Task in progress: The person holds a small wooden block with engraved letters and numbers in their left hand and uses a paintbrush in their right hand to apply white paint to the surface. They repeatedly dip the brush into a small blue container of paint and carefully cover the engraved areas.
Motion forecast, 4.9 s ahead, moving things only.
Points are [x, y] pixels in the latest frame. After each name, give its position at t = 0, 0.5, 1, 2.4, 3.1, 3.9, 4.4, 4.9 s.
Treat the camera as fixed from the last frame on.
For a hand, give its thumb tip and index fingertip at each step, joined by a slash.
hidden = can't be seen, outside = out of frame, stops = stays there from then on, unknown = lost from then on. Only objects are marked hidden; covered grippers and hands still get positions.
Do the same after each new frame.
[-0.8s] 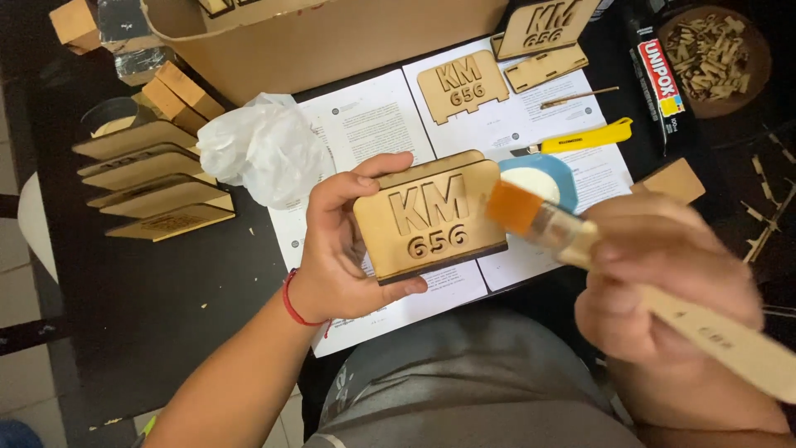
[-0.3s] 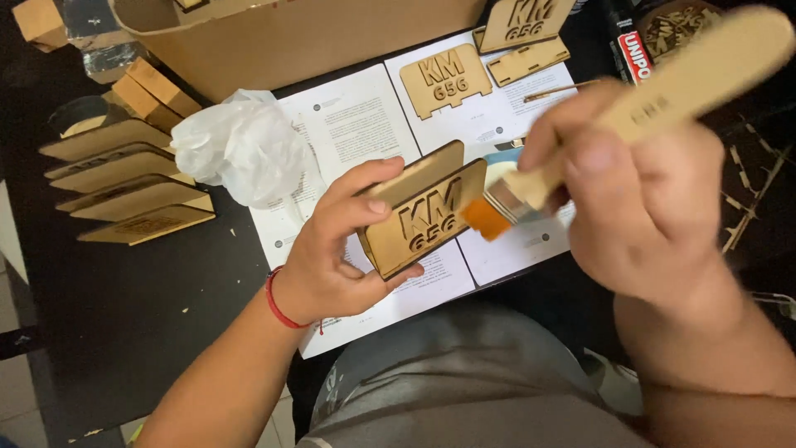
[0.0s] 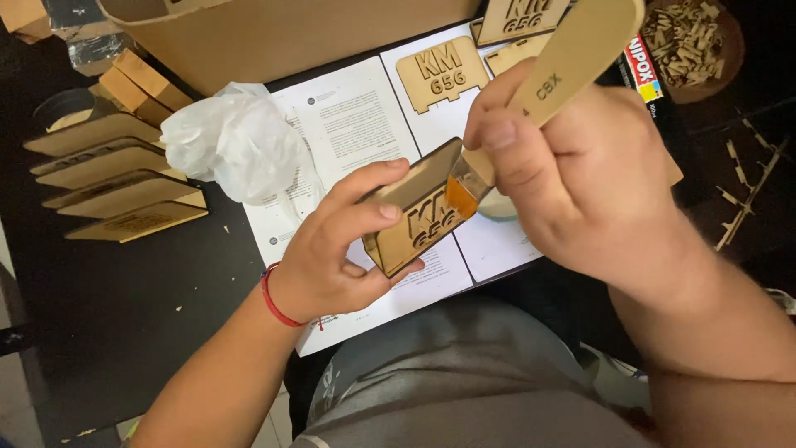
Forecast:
flat paintbrush with wooden handle: [535, 102] [529, 129] [570, 154] [521, 210] [544, 227] [529, 277] [637, 246] [682, 203]
left hand: [417, 259]/[396, 215] [425, 266]/[397, 211] [423, 265]/[385, 210] [429, 283]/[396, 200] [426, 285]/[381, 191] [420, 285]/[372, 186] [423, 283]/[377, 188] [419, 281]/[371, 184]
right hand: [499, 117]/[479, 144] [497, 152]/[482, 162] [520, 168]/[501, 187] [468, 219]/[460, 197] [474, 244]/[481, 189] [473, 298]/[482, 228] [558, 261]/[538, 219] [656, 190]/[643, 177]

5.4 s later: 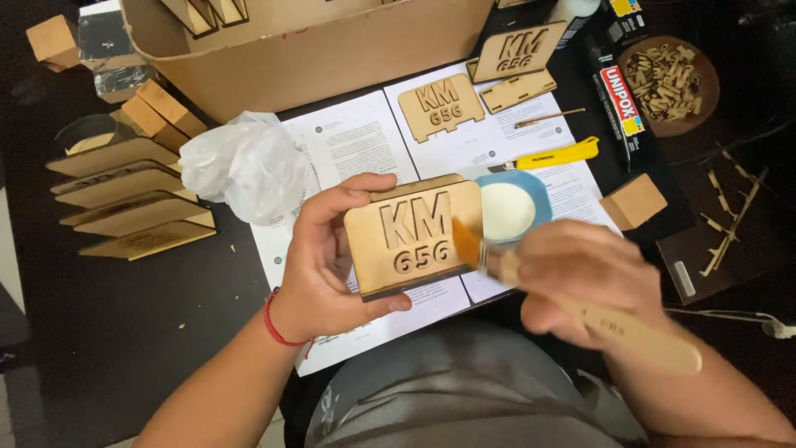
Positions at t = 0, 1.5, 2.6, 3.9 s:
wooden KM 656 napkin holder: [414, 236] [410, 231] [402, 221] [405, 215]
flat paintbrush with wooden handle: [570, 299] [535, 320] [494, 299] [629, 215]
left hand: [406, 305]/[363, 204] [388, 300]/[364, 190] [397, 288]/[356, 190] [403, 285]/[351, 191]
right hand: [530, 320]/[526, 274] [506, 324]/[491, 306] [478, 301]/[462, 281] [581, 200]/[590, 200]

